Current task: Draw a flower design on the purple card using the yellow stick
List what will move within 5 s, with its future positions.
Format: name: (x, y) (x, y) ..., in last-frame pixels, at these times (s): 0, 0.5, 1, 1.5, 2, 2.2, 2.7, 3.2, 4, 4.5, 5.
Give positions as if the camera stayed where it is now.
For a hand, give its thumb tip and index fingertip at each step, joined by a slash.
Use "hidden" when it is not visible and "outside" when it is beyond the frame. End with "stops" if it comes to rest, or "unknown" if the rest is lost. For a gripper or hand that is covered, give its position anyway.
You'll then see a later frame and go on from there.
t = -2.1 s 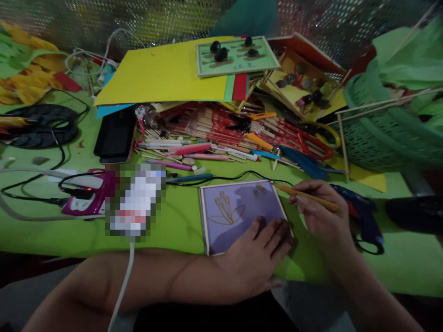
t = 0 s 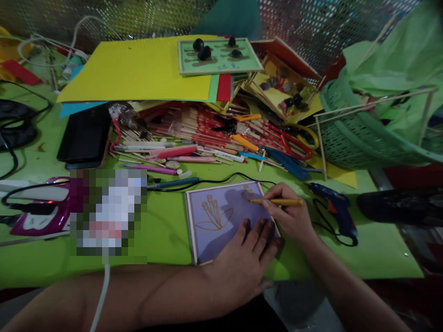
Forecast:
yellow drawing stick: (276, 201) (281, 204) (284, 205) (278, 201) (273, 201) (273, 200) (275, 202) (278, 203) (283, 206) (287, 204) (287, 202)
right hand: (263, 199)/(266, 201) (267, 201)/(272, 204) (270, 203)/(274, 208) (264, 199)/(267, 200) (260, 199)/(262, 199) (258, 199)/(261, 200) (261, 199)/(264, 201) (264, 201)/(268, 204) (269, 205)/(272, 208) (271, 202)/(274, 207) (272, 198)/(274, 201)

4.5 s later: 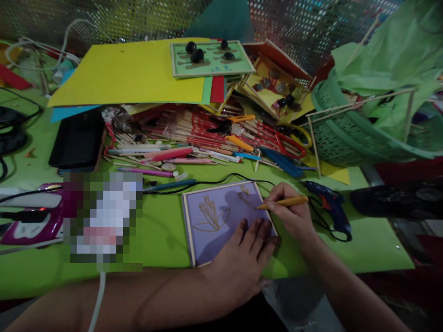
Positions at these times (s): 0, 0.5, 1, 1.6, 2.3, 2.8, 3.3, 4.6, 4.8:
yellow drawing stick: (282, 203) (283, 201) (272, 197) (270, 197) (269, 198) (272, 200) stops
right hand: (267, 201)/(270, 206) (268, 197)/(270, 200) (261, 194)/(263, 194) (260, 195)/(262, 196) (258, 196)/(261, 197) (260, 197)/(264, 199) (262, 200)/(266, 203) (263, 197)/(266, 198) (262, 196)/(265, 198)

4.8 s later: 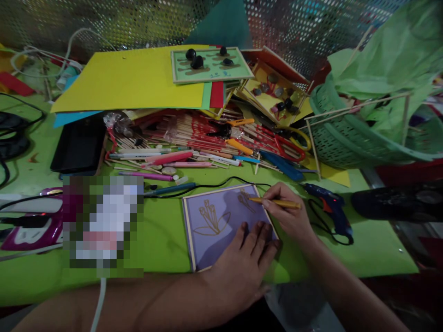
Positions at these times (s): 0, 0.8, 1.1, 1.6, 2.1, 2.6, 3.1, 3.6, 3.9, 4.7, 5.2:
right hand: (263, 200)/(266, 202) (264, 205)/(269, 207) (268, 201)/(271, 203) (266, 199)/(270, 202) (265, 199)/(269, 202) (266, 203)/(270, 206) (269, 203)/(274, 207) (267, 196)/(269, 199) (267, 197)/(270, 200) (268, 203)/(271, 205) (270, 206)/(275, 208)

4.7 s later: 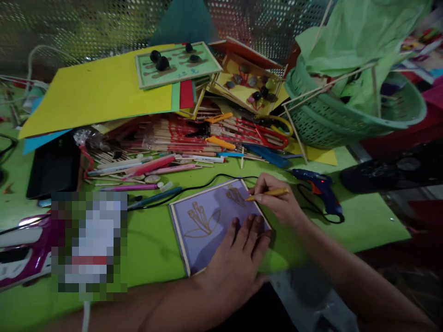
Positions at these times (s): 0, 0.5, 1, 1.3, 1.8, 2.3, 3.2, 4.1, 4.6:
yellow drawing stick: (267, 195) (269, 196) (268, 197) (270, 189) (277, 194) (273, 205) (270, 206) (256, 209) (253, 211)
right hand: (255, 196)/(258, 198) (257, 199)/(262, 200) (256, 200)/(261, 202) (259, 192)/(257, 185) (268, 194)/(264, 191) (260, 203)/(264, 205) (257, 205)/(261, 207) (245, 209)/(247, 211) (242, 213)/(244, 213)

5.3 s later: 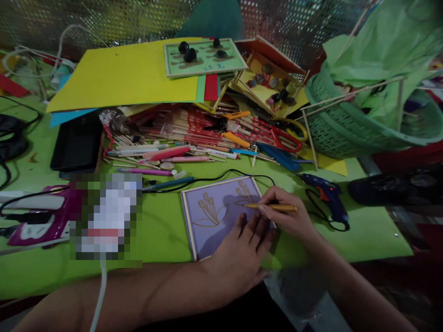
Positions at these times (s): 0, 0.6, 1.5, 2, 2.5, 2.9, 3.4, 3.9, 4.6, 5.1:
yellow drawing stick: (271, 207) (282, 206) (287, 198) (286, 205) (283, 204) (281, 203) (282, 201) (281, 202) (276, 208) (280, 206)
right hand: (259, 205)/(263, 209) (269, 202)/(274, 208) (273, 197)/(276, 195) (271, 203)/(276, 205) (270, 203)/(273, 206) (268, 201)/(272, 203) (268, 197)/(273, 199) (268, 196)/(272, 199) (266, 202)/(267, 204) (270, 203)/(270, 201)

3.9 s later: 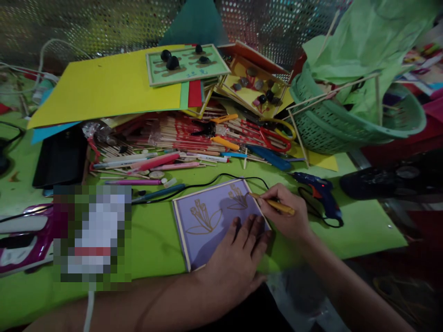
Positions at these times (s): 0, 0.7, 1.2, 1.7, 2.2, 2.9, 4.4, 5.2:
yellow drawing stick: (273, 204) (268, 210) (272, 208) (270, 210) (269, 211) (273, 217) (272, 206) (298, 197)
left hand: (269, 277)/(268, 232) (268, 276)/(268, 231) (270, 277)/(268, 231) (271, 277)/(268, 231) (271, 276)/(269, 231) (271, 276)/(268, 231) (271, 275)/(268, 230) (218, 191)/(212, 189)
right hand: (260, 198)/(264, 202) (259, 204)/(259, 207) (263, 205)/(262, 203) (260, 205)/(260, 205) (259, 206)/(260, 208) (262, 211)/(263, 214) (261, 201)/(263, 203) (283, 190)/(288, 185)

